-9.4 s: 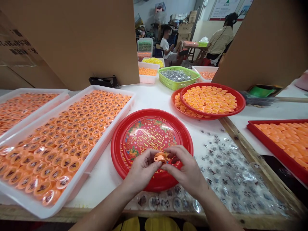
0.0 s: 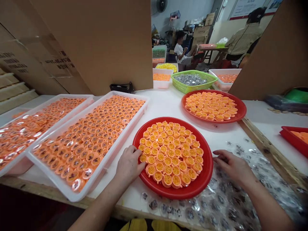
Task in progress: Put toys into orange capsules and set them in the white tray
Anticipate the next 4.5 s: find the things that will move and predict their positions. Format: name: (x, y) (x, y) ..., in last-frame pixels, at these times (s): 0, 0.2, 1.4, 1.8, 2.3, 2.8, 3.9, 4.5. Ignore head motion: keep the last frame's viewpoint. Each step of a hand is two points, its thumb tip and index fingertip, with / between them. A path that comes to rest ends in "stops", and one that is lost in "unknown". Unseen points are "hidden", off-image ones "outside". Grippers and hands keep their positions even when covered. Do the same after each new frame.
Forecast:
orange capsule: (142, 158) (144, 160) (136, 156) (138, 159) (160, 168) (158, 165) (162, 162) (158, 165)
clear printed toy disc: hidden hidden hidden (220, 155) (197, 158) (161, 160) (162, 162) (161, 165)
left hand: (143, 161)/(142, 157) (142, 162)/(140, 160) (135, 158)/(136, 154) (140, 160)/(140, 154) (163, 173)/(159, 162) (164, 167)/(165, 161) (157, 158)/(162, 157) (159, 159)/(160, 164)
right hand: (214, 157)/(213, 154) (214, 158)/(213, 154) (217, 154)/(217, 150) (218, 153)/(219, 150) (199, 160)/(196, 157) (164, 158)/(162, 158) (165, 167)/(159, 157) (165, 169)/(158, 163)

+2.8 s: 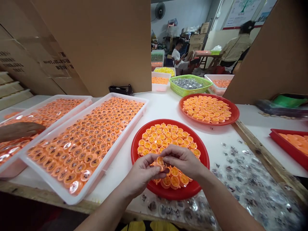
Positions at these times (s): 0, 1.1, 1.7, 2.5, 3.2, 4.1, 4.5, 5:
orange capsule: (160, 163) (164, 161) (160, 164) (160, 163) (149, 161) (52, 141) hidden hidden
clear printed toy disc: (160, 160) (161, 163) (161, 166) (161, 165) (157, 160) (59, 140) hidden hidden
left hand: (163, 167)/(165, 161) (157, 159)/(161, 158) (158, 160)/(159, 165) (159, 160)/(160, 164) (158, 163)/(160, 161) (65, 140)/(68, 140) (62, 136)/(65, 133) (144, 161)/(156, 161)
right hand: (164, 159)/(161, 158) (164, 168)/(158, 158) (164, 169)/(158, 164) (163, 169)/(158, 164) (161, 164)/(159, 163) unknown

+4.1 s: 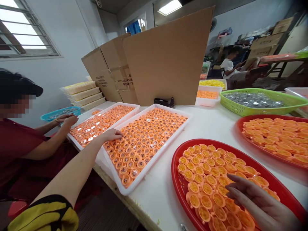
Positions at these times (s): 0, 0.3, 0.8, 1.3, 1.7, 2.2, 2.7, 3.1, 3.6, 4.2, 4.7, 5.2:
orange capsule: hidden hidden (222, 206) (222, 206) (222, 206) (222, 206) (230, 219) (226, 204) (214, 200) (208, 196) outside (242, 222)
clear printed toy disc: hidden hidden hidden hidden hidden hidden hidden hidden outside outside (225, 207) (221, 216)
left hand: (122, 138)/(123, 138) (122, 134)/(123, 132) (188, 184)/(203, 191) (191, 184)/(204, 190) (197, 208)/(190, 200) (193, 204)/(198, 198) (196, 202)/(196, 197) (193, 192)/(196, 187) (185, 192)/(191, 187) (187, 191)/(187, 182) (224, 227)/(220, 211) (223, 230)/(219, 212)

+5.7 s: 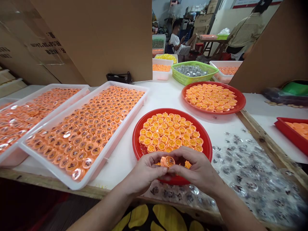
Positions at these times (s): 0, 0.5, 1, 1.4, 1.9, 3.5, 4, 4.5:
orange capsule: (167, 162) (168, 162) (167, 165) (166, 163) (165, 163) (60, 118) (55, 128) hidden
clear printed toy disc: (169, 161) (169, 161) (168, 164) (167, 162) (166, 162) (60, 118) (55, 127) hidden
left hand: (171, 169)/(173, 155) (166, 163)/(171, 153) (165, 161)/(169, 156) (165, 162)/(167, 156) (166, 164)/(167, 155) (72, 116)/(71, 116) (57, 128)/(61, 127) (66, 119)/(67, 117)

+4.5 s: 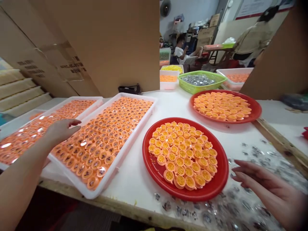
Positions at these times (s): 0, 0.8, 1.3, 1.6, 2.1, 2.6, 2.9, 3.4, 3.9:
orange capsule: (161, 160) (161, 160) (160, 166) (155, 160) (163, 164) (170, 170) (169, 168) stops
clear printed toy disc: hidden hidden (237, 189) (245, 182) (215, 170) (170, 168) (169, 166) stops
left hand: (84, 128)/(84, 127) (162, 166)/(163, 160) (161, 168)/(163, 165) (155, 165)/(158, 160) (170, 171)/(167, 161) (175, 178)/(178, 163) (169, 165)/(168, 161) (170, 169)/(170, 161) (173, 171)/(171, 162)

